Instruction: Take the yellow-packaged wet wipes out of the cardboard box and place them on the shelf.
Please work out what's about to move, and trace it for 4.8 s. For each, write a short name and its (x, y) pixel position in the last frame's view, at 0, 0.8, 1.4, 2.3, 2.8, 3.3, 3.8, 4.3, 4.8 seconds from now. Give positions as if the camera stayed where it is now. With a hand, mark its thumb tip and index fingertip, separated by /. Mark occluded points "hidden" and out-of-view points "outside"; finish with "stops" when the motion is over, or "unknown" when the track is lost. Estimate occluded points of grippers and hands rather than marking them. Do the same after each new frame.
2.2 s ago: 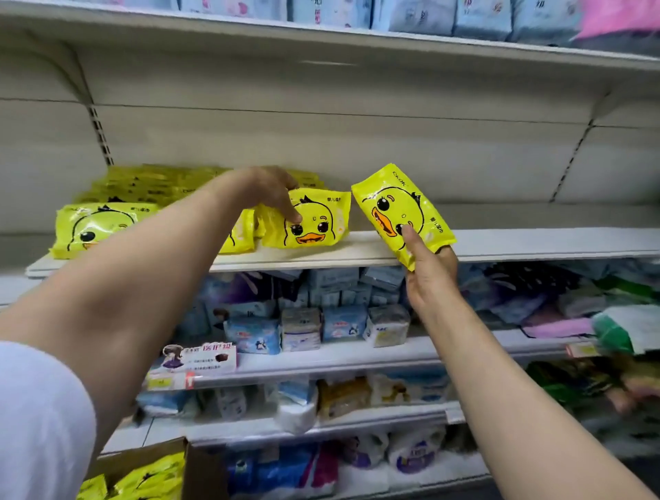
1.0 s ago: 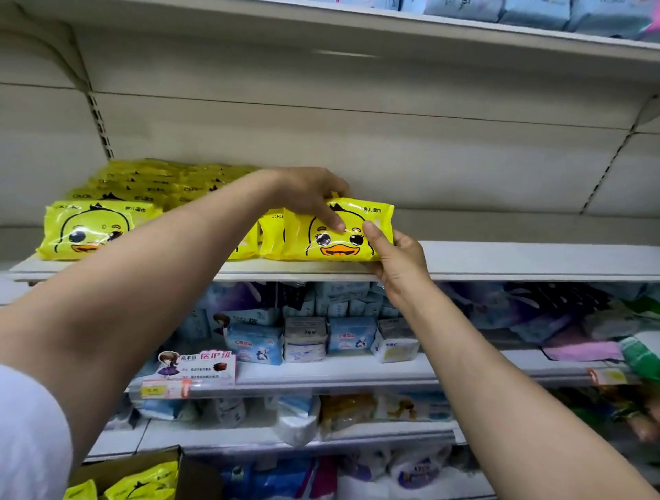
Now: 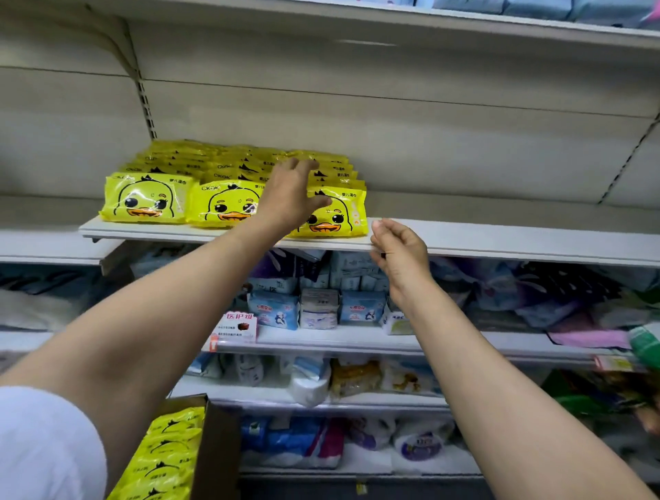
left hand: (330, 200)/(314, 165) (161, 437)/(156, 445) outside outside outside outside outside outside outside
right hand: (373, 224)/(378, 223) (221, 421)/(225, 426) (88, 492)/outside outside outside (53, 495)/outside outside outside (74, 498)/outside

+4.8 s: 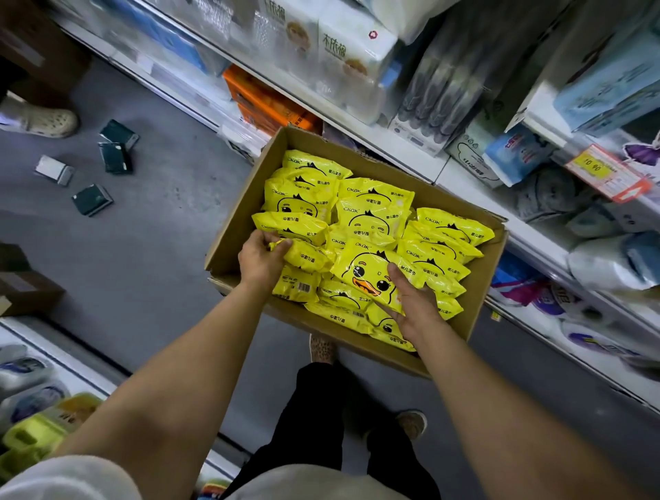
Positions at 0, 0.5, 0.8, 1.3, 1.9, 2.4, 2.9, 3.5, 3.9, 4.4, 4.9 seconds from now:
yellow duck wet wipes pack: (373, 274) (432, 297) (547, 352) outside outside outside hidden hidden hidden hidden hidden
yellow duck wet wipes pack: (301, 254) (355, 234) (514, 307) outside outside outside hidden hidden hidden hidden hidden
left hand: (290, 240)/(279, 244) (316, 241)/(322, 247) (495, 329)/(496, 330) outside outside outside unknown
right hand: (388, 265)/(415, 283) (448, 294)/(454, 306) (585, 360)/(562, 352) outside outside outside unknown

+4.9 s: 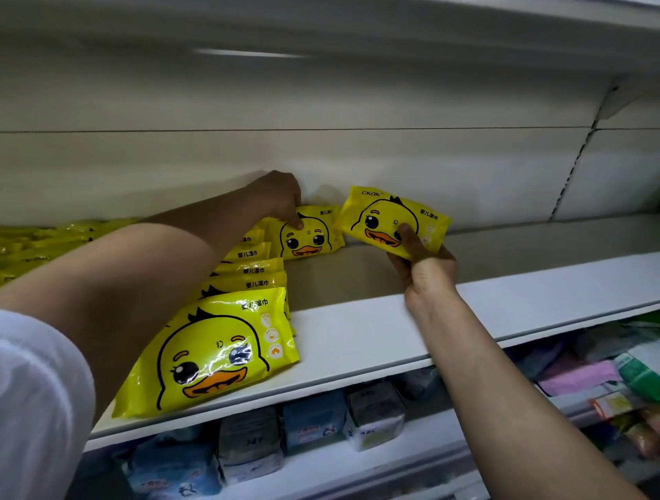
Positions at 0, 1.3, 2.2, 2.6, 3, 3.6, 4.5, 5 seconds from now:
yellow duck wet wipes pack: (392, 224) (316, 245) stops
yellow duck wet wipes pack: (306, 233) (324, 226) stops
left hand: (304, 229)/(292, 213) (319, 242)/(314, 210) (318, 197)/(289, 203) outside outside outside outside outside
right hand: (397, 229)/(408, 226) (364, 235)/(371, 235) (383, 251)/(385, 244) outside outside outside outside outside

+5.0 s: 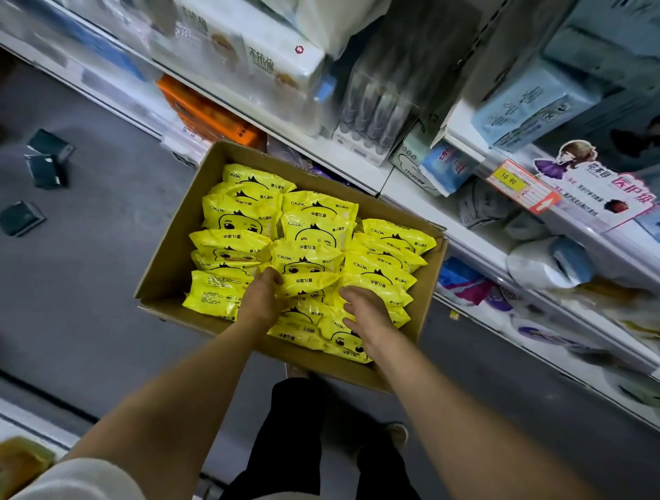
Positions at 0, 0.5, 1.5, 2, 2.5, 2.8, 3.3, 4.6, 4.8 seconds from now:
yellow duck wet wipes pack: (307, 283) (304, 296) (372, 295) (385, 298) (458, 317) (648, 375) outside hidden hidden
yellow duck wet wipes pack: (306, 258) (306, 258) (307, 260) (304, 276) (353, 298) (517, 370) outside outside outside
left hand: (287, 302)/(280, 286) (288, 289)/(286, 289) (301, 262)/(282, 236) (306, 287)/(286, 283) (352, 312)/(322, 306) (553, 410)/(504, 361) outside outside outside
right hand: (339, 288)/(344, 288) (340, 293)/(348, 292) (378, 302)/(398, 298) (391, 306)/(406, 303) (465, 332)/(476, 328) outside outside unknown

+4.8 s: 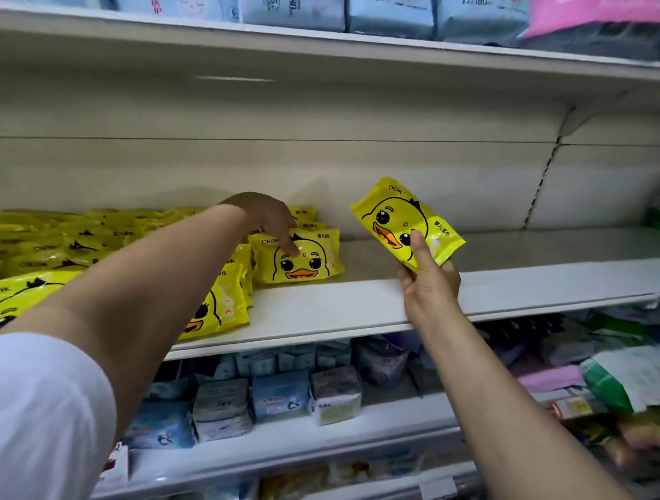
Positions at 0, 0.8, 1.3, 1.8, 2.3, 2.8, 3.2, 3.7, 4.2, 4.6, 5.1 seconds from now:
yellow duck wet wipes pack: (406, 225) (328, 238) (298, 255) stops
yellow duck wet wipes pack: (297, 257) (275, 250) (275, 250) hidden hidden hidden hidden hidden hidden hidden hidden
left hand: (296, 259)/(291, 247) (341, 217)/(336, 200) (302, 249)/(302, 228) (306, 250)/(302, 221) (275, 210)/(256, 205) outside outside outside outside outside outside
right hand: (410, 233)/(419, 231) (348, 234)/(352, 240) (341, 233)/(344, 237) (342, 233)/(349, 235) (320, 242)/(326, 243) (190, 463)/(200, 451) outside outside outside outside outside

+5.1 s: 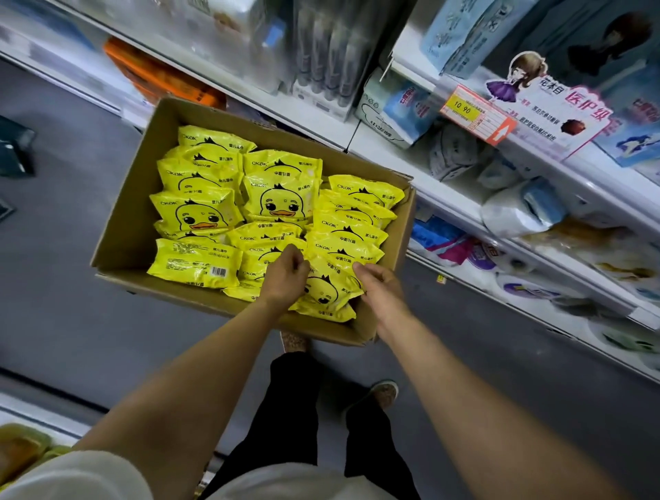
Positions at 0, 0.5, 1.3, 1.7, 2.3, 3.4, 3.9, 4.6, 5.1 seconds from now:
yellow duck wet wipes pack: (328, 282) (312, 262) (312, 252) (312, 247) (338, 254) (644, 324) outside hidden hidden
yellow duck wet wipes pack: (196, 263) (196, 263) (218, 265) (246, 237) (269, 244) (551, 304) outside hidden outside
left hand: (304, 262)/(301, 266) (278, 233)/(266, 229) (207, 244)/(167, 253) (218, 205)/(200, 206) (267, 258)/(244, 230) (546, 322)/(532, 288) outside unknown
right hand: (353, 263)/(363, 265) (307, 259)/(349, 253) (315, 245)/(358, 245) (313, 241)/(351, 242) (337, 251)/(368, 252) (659, 336)/outside outside unknown

